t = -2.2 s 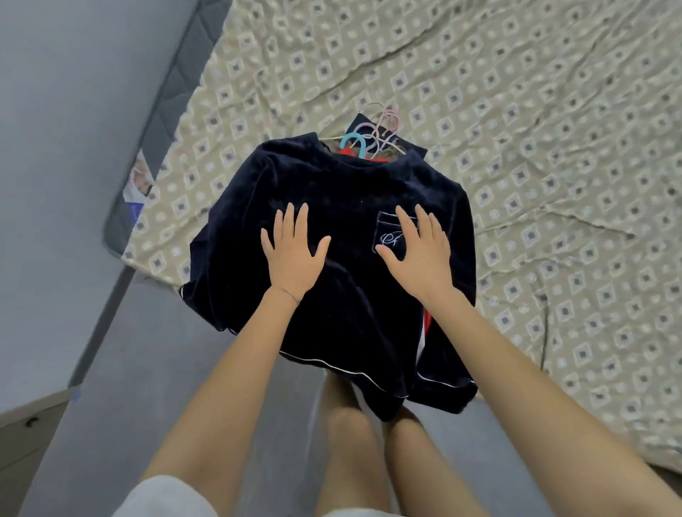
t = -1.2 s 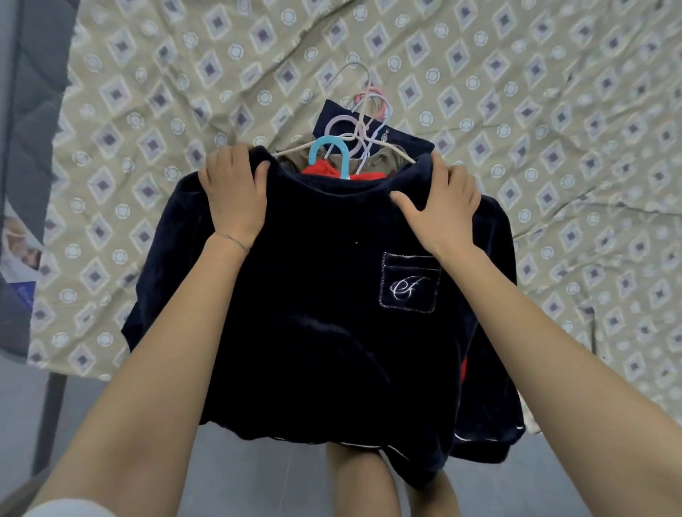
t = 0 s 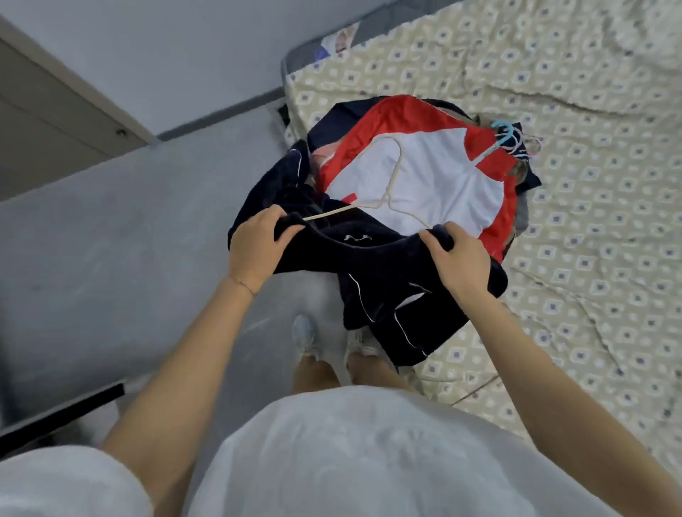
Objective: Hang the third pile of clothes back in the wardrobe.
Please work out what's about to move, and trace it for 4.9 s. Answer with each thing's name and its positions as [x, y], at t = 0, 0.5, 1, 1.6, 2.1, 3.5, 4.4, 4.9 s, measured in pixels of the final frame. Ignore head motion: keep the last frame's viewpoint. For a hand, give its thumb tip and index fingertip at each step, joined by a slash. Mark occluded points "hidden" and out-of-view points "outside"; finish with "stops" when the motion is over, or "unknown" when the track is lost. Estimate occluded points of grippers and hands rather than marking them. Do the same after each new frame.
navy velvet pajama top on hanger: [368, 267] [240, 359] outside outside outside outside outside outside
left hand: [301, 223]/[283, 227] [98, 431]/[106, 436] outside outside outside outside outside outside
right hand: [425, 229]/[439, 248] [235, 339]/[263, 341] outside outside outside outside outside outside

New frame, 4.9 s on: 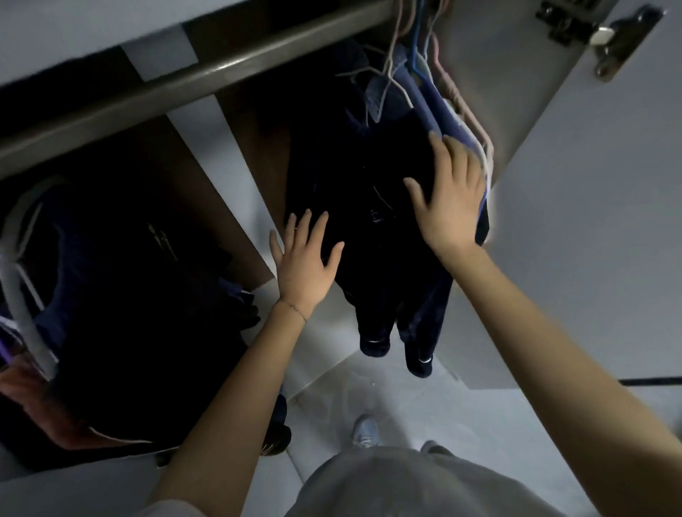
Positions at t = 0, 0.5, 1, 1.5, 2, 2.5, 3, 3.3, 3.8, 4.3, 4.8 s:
left hand: [339, 241]/[322, 218] [412, 288]/[393, 251] [496, 402]/[481, 359] outside outside outside outside outside outside outside outside
right hand: [411, 181]/[435, 140] [459, 300]/[490, 263] [573, 444]/[605, 411] outside outside outside outside outside outside outside outside

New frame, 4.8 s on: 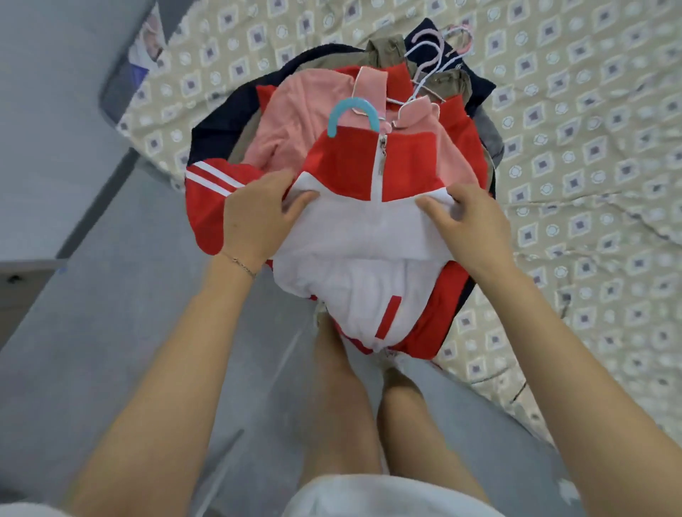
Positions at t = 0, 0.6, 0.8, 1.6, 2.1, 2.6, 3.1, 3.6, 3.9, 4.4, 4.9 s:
red and white zip jacket on hanger: [362, 240] [279, 379] [248, 460] outside outside outside outside outside outside outside outside
left hand: [311, 187]/[283, 200] [179, 478]/[174, 477] outside outside outside outside outside outside outside outside outside
right hand: [421, 195]/[458, 215] [248, 427]/[278, 363] outside/[257, 495] outside outside outside outside unknown

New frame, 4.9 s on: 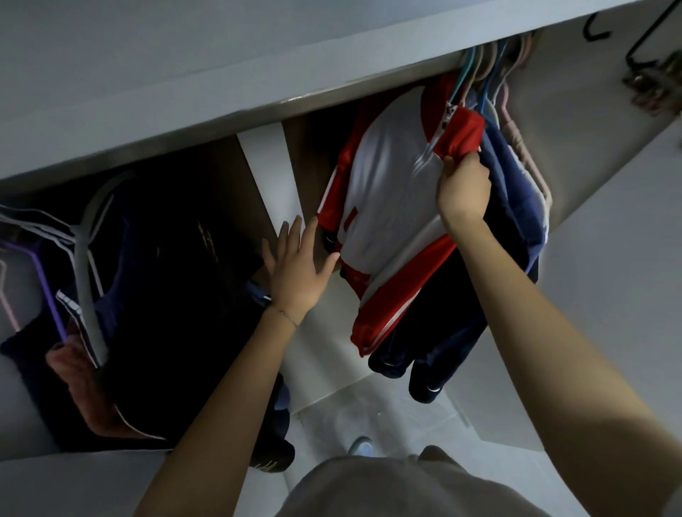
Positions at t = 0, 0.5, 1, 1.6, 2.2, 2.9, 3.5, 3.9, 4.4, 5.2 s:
red and white zip jacket on hanger: [394, 208] [416, 252] stops
left hand: [335, 250]/[311, 217] [394, 266]/[375, 226] [455, 362]/[448, 314] outside outside outside outside outside outside outside
right hand: [454, 157]/[463, 160] [460, 229]/[473, 191] [479, 381]/[509, 346] outside outside outside outside outside outside outside

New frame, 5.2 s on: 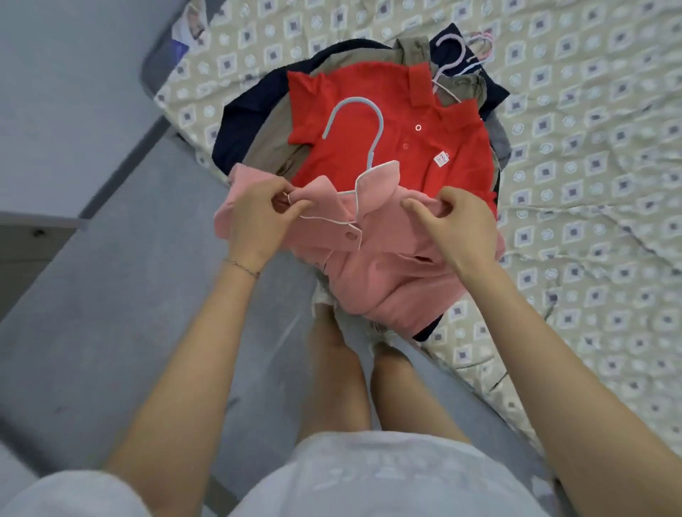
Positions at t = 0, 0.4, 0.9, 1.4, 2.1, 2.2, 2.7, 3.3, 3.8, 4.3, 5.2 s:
pink pajama shirt on hanger: [362, 245] [314, 291] [204, 492] outside outside outside outside outside outside outside outside
left hand: [305, 199]/[294, 200] [229, 336]/[223, 334] outside outside outside outside outside outside outside outside outside
right hand: [406, 199]/[445, 223] [318, 298]/[353, 304] outside outside outside outside outside outside outside outside outside

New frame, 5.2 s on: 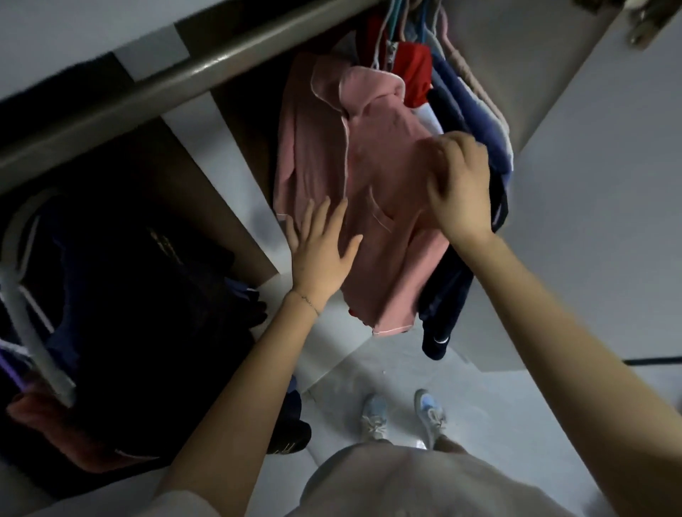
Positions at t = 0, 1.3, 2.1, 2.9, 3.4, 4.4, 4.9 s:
left hand: [358, 233]/[341, 203] outside outside outside outside outside outside
right hand: [438, 174]/[431, 150] outside outside outside outside outside outside

